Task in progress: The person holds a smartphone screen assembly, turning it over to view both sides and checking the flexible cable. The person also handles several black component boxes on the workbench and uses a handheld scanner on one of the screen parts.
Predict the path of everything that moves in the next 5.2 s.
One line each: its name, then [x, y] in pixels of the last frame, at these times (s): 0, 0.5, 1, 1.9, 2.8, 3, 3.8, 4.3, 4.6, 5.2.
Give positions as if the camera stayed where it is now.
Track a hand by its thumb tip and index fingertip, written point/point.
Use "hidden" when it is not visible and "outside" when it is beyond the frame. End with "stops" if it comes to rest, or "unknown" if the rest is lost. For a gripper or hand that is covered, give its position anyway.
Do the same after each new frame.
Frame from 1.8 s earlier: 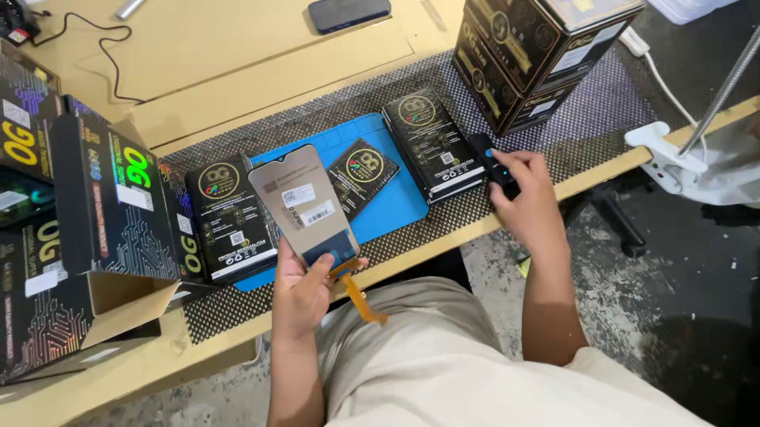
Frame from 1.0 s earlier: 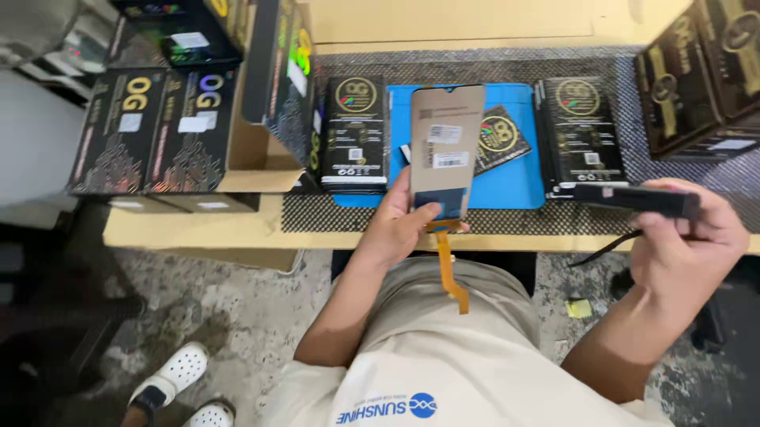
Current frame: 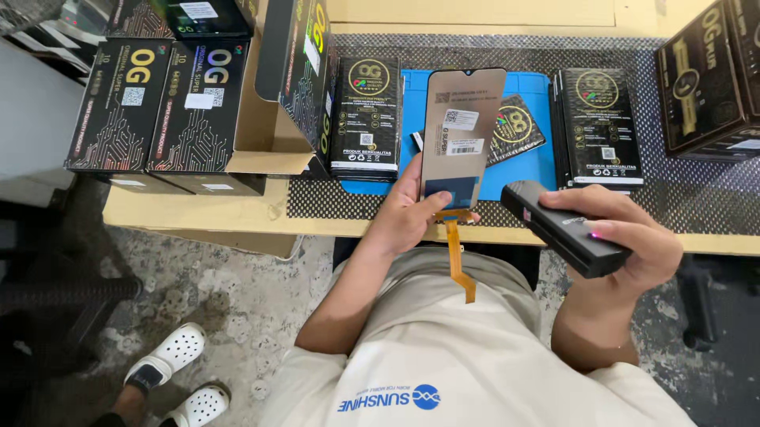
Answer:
phone screen assembly with orange flex cable: [461, 139] [459, 138] [453, 138] [453, 134] [484, 135] [492, 141] [671, 189] [726, 172] [704, 157] [647, 153]
black handheld scanner: [563, 228] [561, 229] [636, 194] [657, 192] [644, 184] stops
black OG screen sleeve: [506, 130] [506, 130] [506, 130] [506, 130] [506, 130] [506, 130] [506, 130] [497, 153] [513, 164] [544, 169]
left hand: [450, 192]/[450, 151] [450, 191]/[452, 150] [447, 193]/[444, 150] [453, 198]/[448, 147] [479, 202]/[472, 145] [487, 210]/[479, 152] [532, 179]/[551, 131] [507, 193]/[501, 112] [521, 199]/[526, 132] [530, 214]/[547, 135]
right hand: [563, 240]/[591, 228] [570, 247]/[593, 229] [636, 203]/[698, 197] [644, 213]/[661, 179] [505, 248]/[495, 238] [516, 242]/[506, 228] [605, 207]/[616, 192] [661, 208]/[689, 176] [641, 190]/[655, 167] [616, 180]/[597, 155]

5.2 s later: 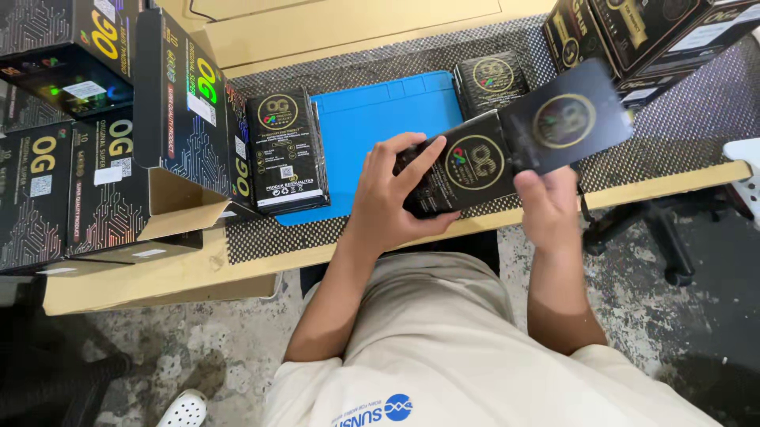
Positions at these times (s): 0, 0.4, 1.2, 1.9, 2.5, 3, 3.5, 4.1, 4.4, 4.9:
black OG screen sleeve: [451, 170] [451, 157] [547, 58] [512, 87] [457, 116] stops
black OG screen sleeve: [284, 148] [284, 148] [284, 148] [284, 148] [284, 148] [276, 159] [285, 165] [370, 185] [404, 174] [416, 190]
left hand: [458, 211]/[445, 137] [462, 205]/[438, 133] [517, 168]/[531, 121] [492, 171]/[508, 146] [487, 195]/[491, 158] [311, 224]/[278, 178] [303, 219]/[302, 195] [326, 251]/[330, 214] [404, 203]/[349, 143] [421, 222]/[387, 156]
right hand: [519, 164]/[501, 143] [505, 190]/[525, 114] [562, 128]/[569, 83] [531, 133]/[526, 104] [514, 142]/[518, 113] [346, 211]/[327, 192] [347, 204]/[339, 172] [461, 156]/[483, 130] [492, 164]/[510, 165] [516, 179]/[514, 174]

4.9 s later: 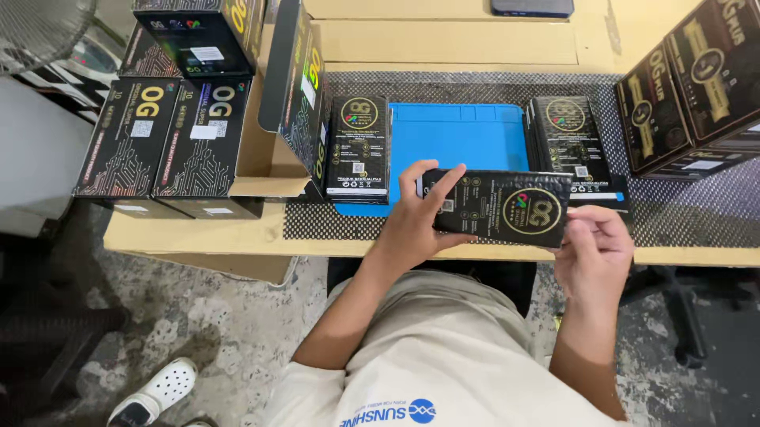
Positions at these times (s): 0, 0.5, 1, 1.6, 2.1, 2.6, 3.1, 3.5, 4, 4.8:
black OG screen sleeve: [496, 206] [500, 218] [478, 181] [450, 167] stops
phone screen assembly with printed protective film: hidden hidden [636, 202] [511, 186] [472, 156] [463, 152] [456, 150] [487, 156] [488, 143] [465, 157]
left hand: [475, 240]/[462, 172] [475, 243]/[472, 185] [459, 216]/[446, 160] [447, 230]/[452, 227] [451, 225]/[454, 203] [447, 227]/[441, 209] [443, 224]/[441, 207] [442, 226]/[449, 192] [438, 210]/[427, 149] [385, 201]/[362, 154]
right hand: [574, 220]/[573, 215] [550, 233]/[542, 213] [702, 226]/[693, 234] [577, 140]/[552, 156] [521, 93]/[520, 90] [455, 193]/[458, 196] [548, 293]/[548, 287] [600, 158]/[597, 155] [601, 170]/[597, 170] [555, 225]/[553, 226]

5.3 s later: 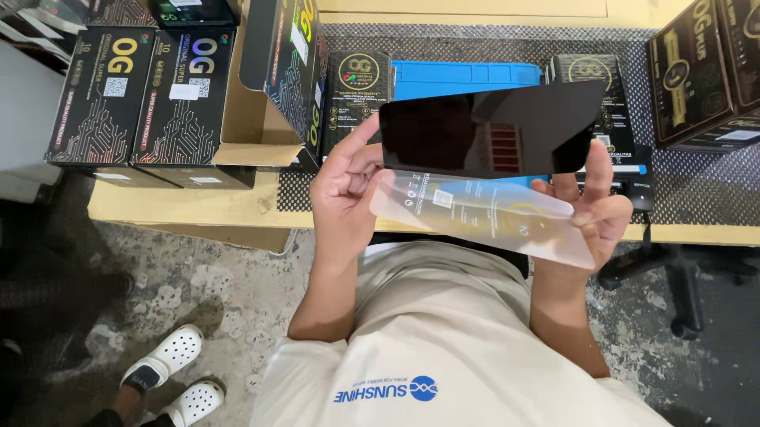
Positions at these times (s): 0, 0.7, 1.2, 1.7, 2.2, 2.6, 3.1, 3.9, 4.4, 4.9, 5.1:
phone screen assembly with printed protective film: [489, 130] [490, 136] [490, 134] [513, 126] [548, 136] [542, 118] [507, 90] [502, 105] [497, 126] [481, 119] [487, 118]
left hand: [389, 171]/[374, 119] [387, 170]/[368, 117] [388, 170]/[367, 118] [381, 166]/[350, 105] [374, 163]/[331, 90] [382, 167]/[337, 96] [408, 143]/[386, 62] [390, 129]/[398, 82] [396, 120]/[404, 93] [385, 107]/[391, 85] [392, 106]/[394, 92]
right hand: [583, 217]/[575, 222] [586, 232]/[578, 237] [589, 219]/[580, 221] [611, 237]/[593, 238] [629, 254]/[623, 271] [633, 235]/[619, 239] [633, 145]/[634, 146] [601, 137]/[622, 119] [606, 155]/[606, 148] [587, 112]/[585, 128] [599, 107]/[602, 112]

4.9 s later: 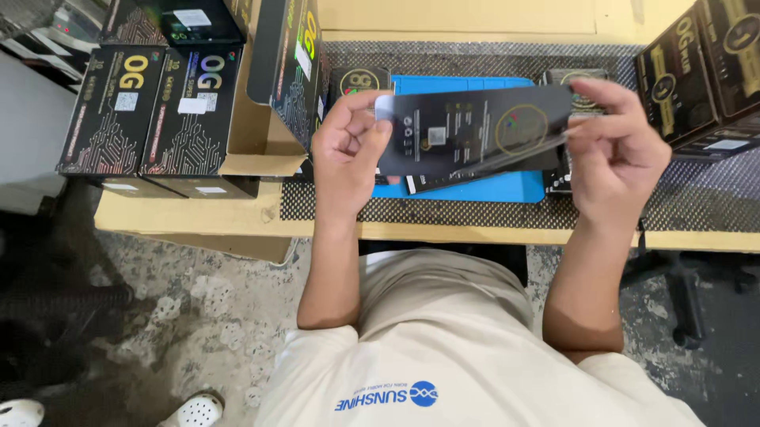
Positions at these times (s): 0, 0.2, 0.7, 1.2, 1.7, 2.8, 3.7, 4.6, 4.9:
phone screen assembly with printed protective film: [475, 130] [481, 130] [494, 116] [505, 105] [508, 112] [517, 170] [512, 124] [504, 77] [478, 62]
left hand: [384, 120]/[389, 99] [390, 118]/[393, 105] [395, 108]/[398, 93] [404, 90]/[405, 74] [405, 85]/[407, 75] [443, 152]/[444, 143] [424, 132]/[422, 116] [425, 156]/[411, 138] [425, 157]/[404, 145]
right hand: [576, 123]/[575, 139] [587, 119]/[589, 123] [620, 93]/[623, 95] [653, 72]/[650, 71] [657, 72]/[659, 73] [682, 145]/[678, 148] [731, 232]/[723, 243] [668, 45]/[624, 1] [550, 89]/[524, 77]

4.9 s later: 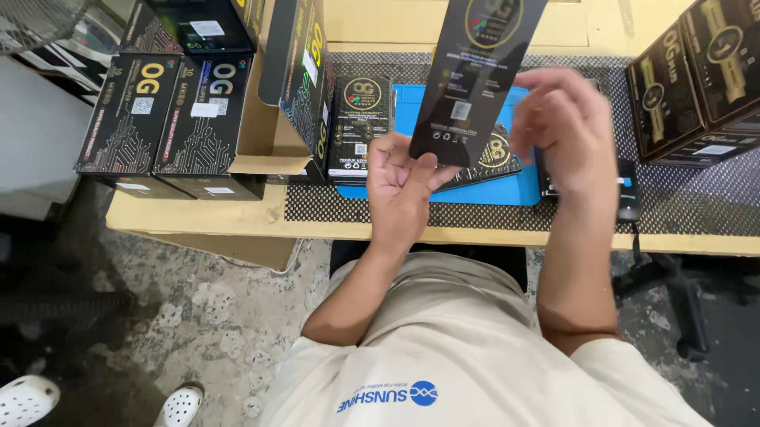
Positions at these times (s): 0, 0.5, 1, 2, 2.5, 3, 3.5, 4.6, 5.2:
phone screen assembly with printed protective film: [480, 69] [460, 65] [458, 72] [458, 76] [467, 84] [469, 80] [489, 79] [498, 92] [499, 98]
left hand: [429, 159]/[410, 147] [430, 161]/[408, 151] [429, 168]/[406, 159] [430, 178]/[409, 168] [436, 186]/[418, 176] [435, 175]/[414, 163] [446, 169]/[426, 157] [451, 187]/[433, 171] [450, 190]/[432, 174]
right hand: [547, 94]/[523, 83] [464, 127]/[465, 98] [465, 125]/[464, 114] [451, 113]/[454, 81] [487, 87]/[463, 70] [504, 72]/[475, 62] [513, 71]/[495, 51] [516, 76]/[515, 43] [540, 77]/[518, 34]

